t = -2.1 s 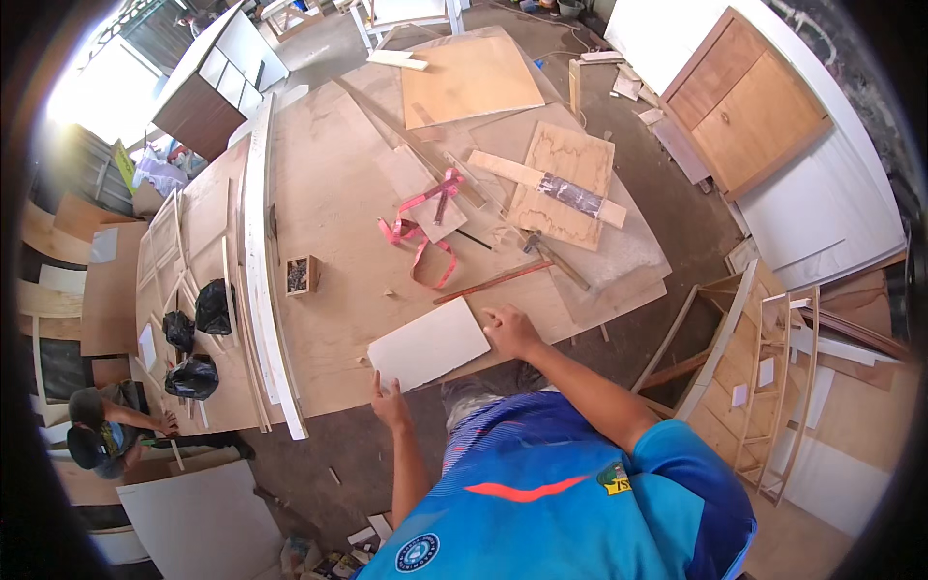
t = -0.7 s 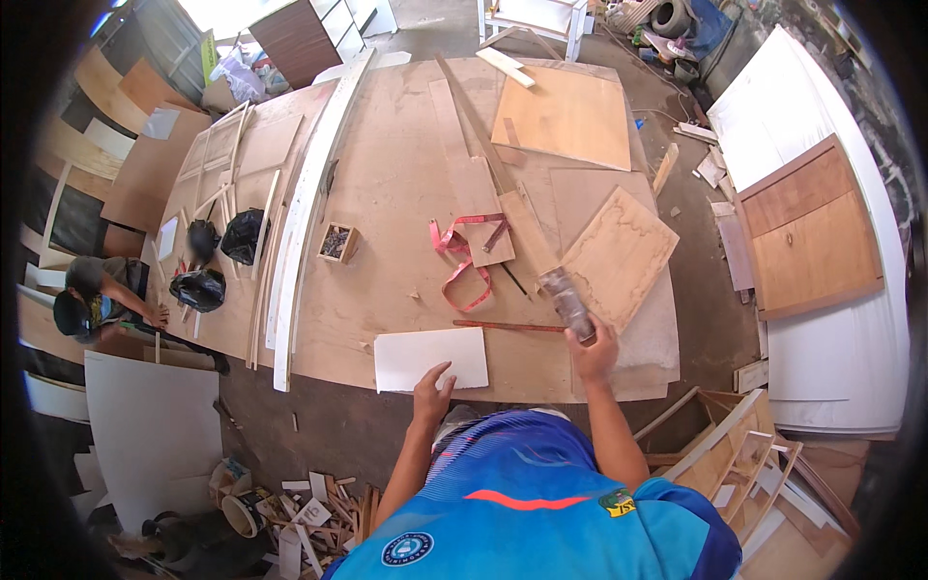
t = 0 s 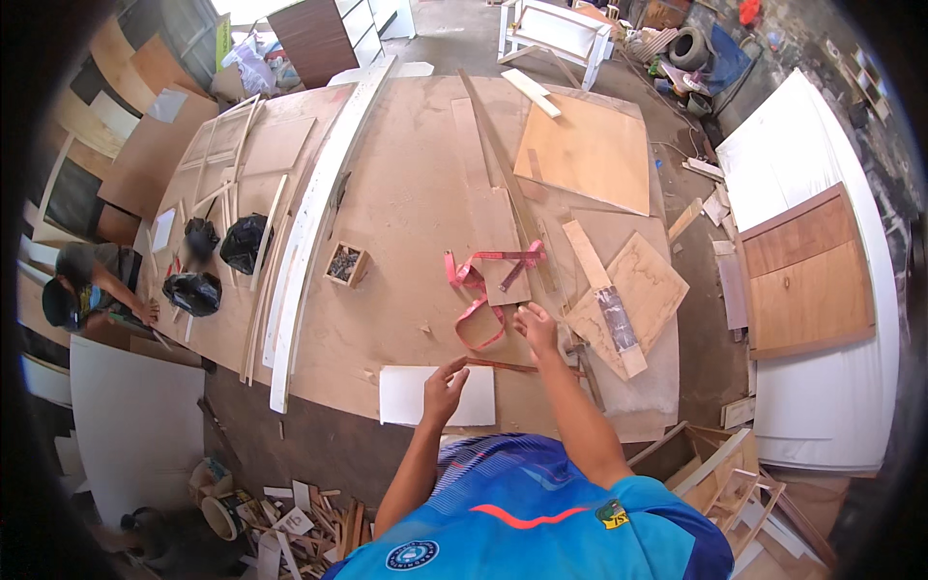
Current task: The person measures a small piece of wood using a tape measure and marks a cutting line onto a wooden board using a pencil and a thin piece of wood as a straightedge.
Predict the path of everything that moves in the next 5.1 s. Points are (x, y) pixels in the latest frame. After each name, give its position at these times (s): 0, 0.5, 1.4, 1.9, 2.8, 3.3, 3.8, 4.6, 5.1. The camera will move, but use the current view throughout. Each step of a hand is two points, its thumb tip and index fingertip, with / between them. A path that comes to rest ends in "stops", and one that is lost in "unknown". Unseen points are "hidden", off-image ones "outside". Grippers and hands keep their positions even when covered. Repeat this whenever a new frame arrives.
thin wooden strip: (271, 278) (271, 278) (271, 278) (271, 278) (271, 278) (277, 280) (271, 283) (404, 367) (408, 379)
long strip, one side green: (508, 181) (508, 181) (490, 172) (472, 217) (477, 235) stops
left hand: (465, 369)/(462, 357) (413, 385)/(416, 376) (411, 366)/(414, 359) (416, 369)/(418, 362) (309, 398)/(311, 385) (284, 338)/(279, 331) (268, 335)/(266, 335) (408, 438)/(409, 430) (419, 439)/(410, 427)
right hand: (519, 308)/(527, 297) (496, 287)/(524, 298) (524, 290)/(540, 279) (498, 337)/(516, 330) (335, 400)/(334, 391) (323, 365)/(324, 340) (337, 369)/(339, 354) (409, 413)/(421, 391) (416, 418)/(423, 397)

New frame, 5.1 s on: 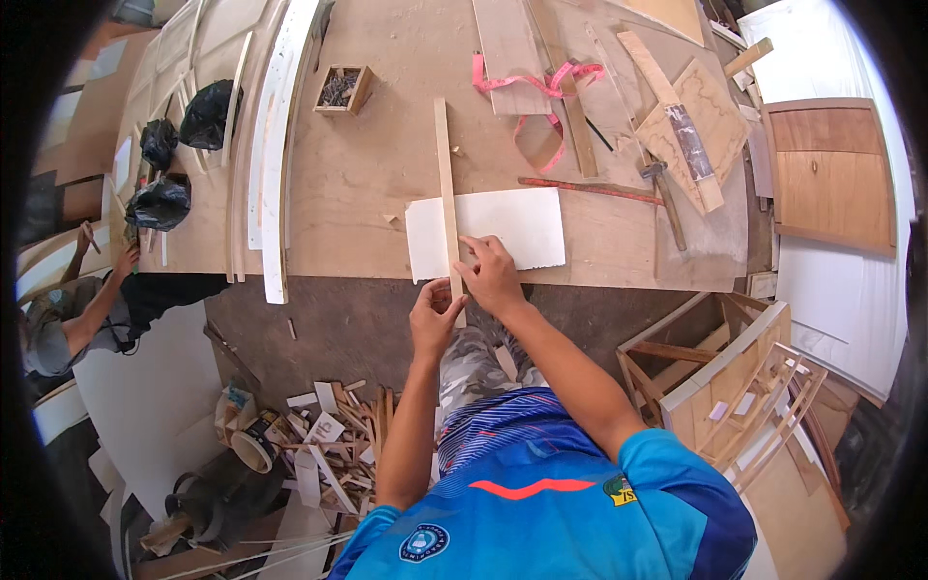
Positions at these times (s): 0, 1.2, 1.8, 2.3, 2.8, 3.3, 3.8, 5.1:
small board, one side white: (486, 232) (486, 232) (486, 232) (486, 232) (453, 217) (426, 215) (463, 207) (500, 248)
thin wooden strip: (450, 210) (434, 162) (408, 165) (352, 196) (393, 161) (299, 158) (388, 161) (428, 191)
dark green pencil: (597, 133) (597, 133) (595, 130) (619, 163) (535, 191) (564, 185) (556, 220) (585, 218)
left hand: (466, 295)/(451, 281) (420, 236)/(403, 215) (400, 249)/(386, 238) (381, 271)/(371, 272) (399, 239)/(393, 232) (353, 237)/(347, 223) (385, 246)/(385, 233) (433, 283)/(414, 267)
right hand: (460, 266)/(466, 237) (507, 219)/(528, 195) (600, 147)/(606, 132) (628, 189)/(627, 187) (519, 218)/(541, 225) (535, 201)/(526, 201) (551, 253)/(555, 252) (565, 244)/(573, 262)

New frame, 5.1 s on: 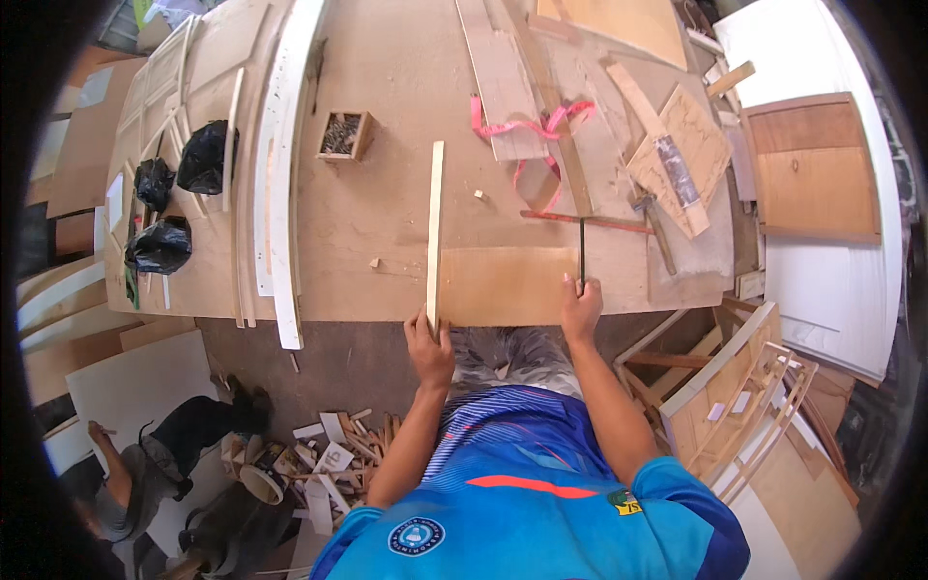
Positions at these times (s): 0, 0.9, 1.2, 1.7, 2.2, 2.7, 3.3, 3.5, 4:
small board, one side white: (505, 286) (491, 272) stops
thin wooden strip: (434, 236) (458, 235) (465, 248) (462, 252) (462, 251) (467, 248) (467, 248) (462, 249) (450, 253)
dark green pencil: (581, 254) (548, 259) (523, 258) (527, 255) (569, 283) (493, 248) (486, 248) (476, 251) (457, 256)
left hand: (444, 323)/(425, 309) (471, 304)/(454, 289) (471, 278)/(460, 257) (471, 278)/(468, 253) (469, 280)/(468, 255) (473, 287)/(472, 255) (471, 288)/(468, 255) (470, 287)/(466, 255) (456, 289)/(448, 265)
right hand: (564, 277)/(572, 293) (551, 290)/(557, 283) (528, 290)/(542, 291) (524, 288)/(538, 278) (538, 290)/(542, 299) (495, 272)/(491, 280) (489, 272)/(481, 267) (483, 275)/(477, 266) (467, 276)/(462, 261)

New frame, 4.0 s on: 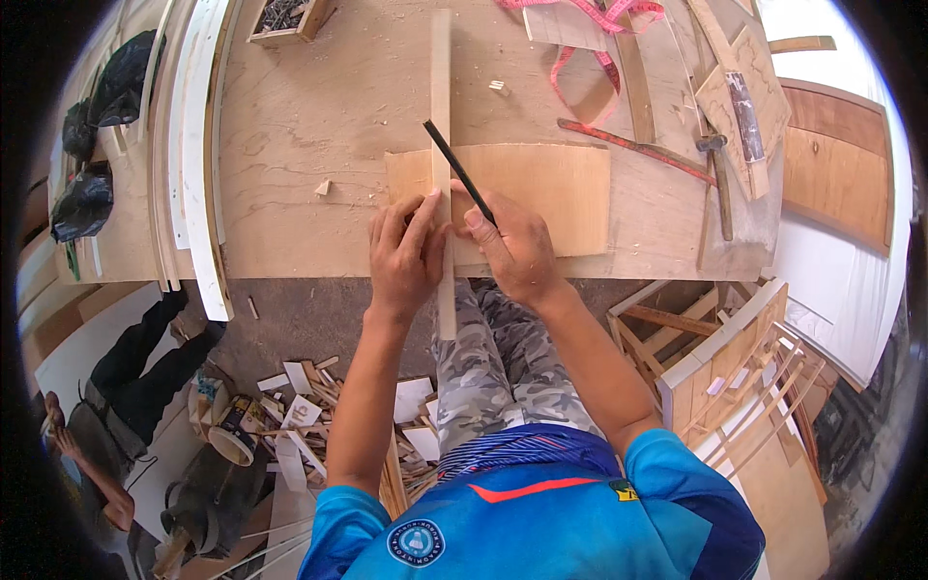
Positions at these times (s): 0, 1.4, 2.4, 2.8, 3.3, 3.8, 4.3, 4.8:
thin wooden strip: (441, 171) (438, 170) (438, 168) (439, 168) (438, 170) (436, 172) (435, 174) (436, 189)
dark green pencil: (460, 174) (530, 208) (525, 226) (526, 206) (581, 226) (548, 220) (610, 147) (707, 56)
pink measuring tape: (583, 36) (583, 36) (583, 36) (583, 36) (583, 36) (583, 36) (583, 36) (606, 7)
left hand: (446, 226)/(437, 190) (449, 223)/(436, 169) stops
right hand: (469, 208)/(459, 184) (472, 196)/(475, 187) (469, 198)/(465, 187) (479, 189)/(472, 183) (574, 201)/(528, 203) (510, 197)/(499, 197) (609, 145)/(606, 134) (665, 43)/(651, 44)

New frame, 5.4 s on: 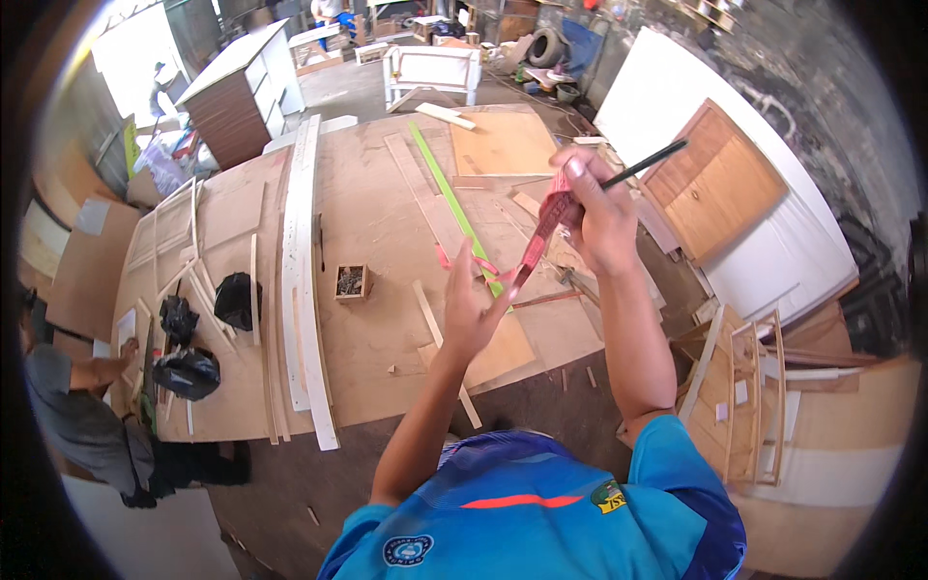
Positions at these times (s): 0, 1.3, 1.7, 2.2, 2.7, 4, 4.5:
dark green pencil: (635, 168) (772, 213) (572, 242) (526, 306) (522, 370) (603, 425) (728, 431)
pink measuring tape: (539, 239) (552, 262) (472, 312) (487, 319) (483, 346) (602, 389) (649, 383)
left hand: (506, 292)/(472, 247) (359, 313)/(365, 303) (415, 345)/(416, 342) (401, 350)/(412, 343) (399, 326)/(409, 327) (605, 353)/(627, 368) (577, 303)/(585, 301)
right hand: (569, 158)/(551, 162) (752, 189)/(751, 185) (565, 254)/(566, 242) (496, 329)/(495, 316) (514, 367)/(522, 357) (616, 426)/(605, 412) (705, 440)/(700, 444)

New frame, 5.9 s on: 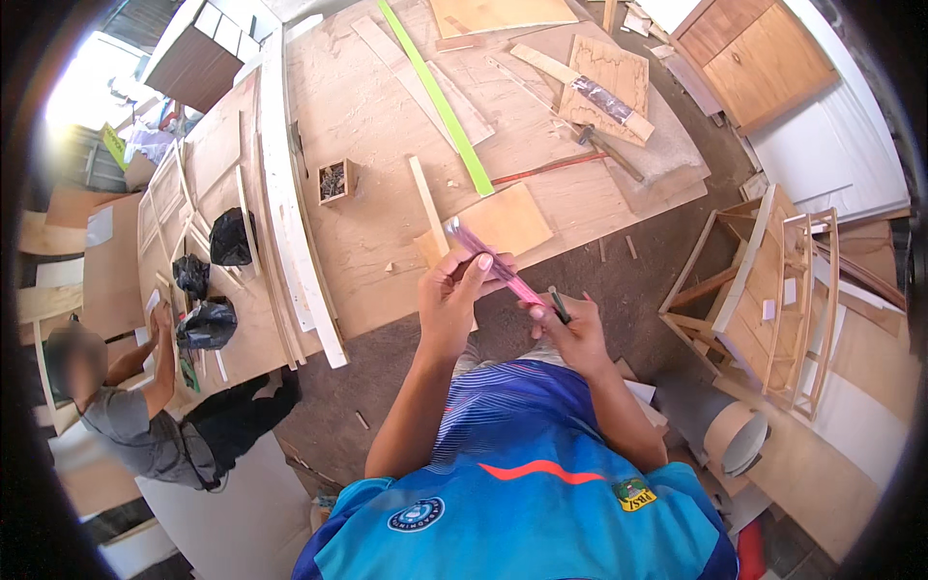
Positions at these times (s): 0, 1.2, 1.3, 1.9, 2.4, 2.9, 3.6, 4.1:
dark green pencil: (558, 304) (467, 341) (469, 340) (475, 348) (477, 340) (534, 304) (486, 232) (485, 230)
pink measuring tape: (497, 267) (455, 275) stops
left hand: (484, 257)/(494, 249) (440, 237)/(440, 230) (439, 237)/(438, 230) (437, 240)/(439, 230) stops
right hand: (534, 308)/(525, 307) (472, 334)/(474, 320) (472, 333)/(474, 317) (479, 335)/(479, 319) (481, 334)/(482, 317) (511, 305)/(508, 297) (452, 238)/(455, 231) (449, 235)/(453, 231)

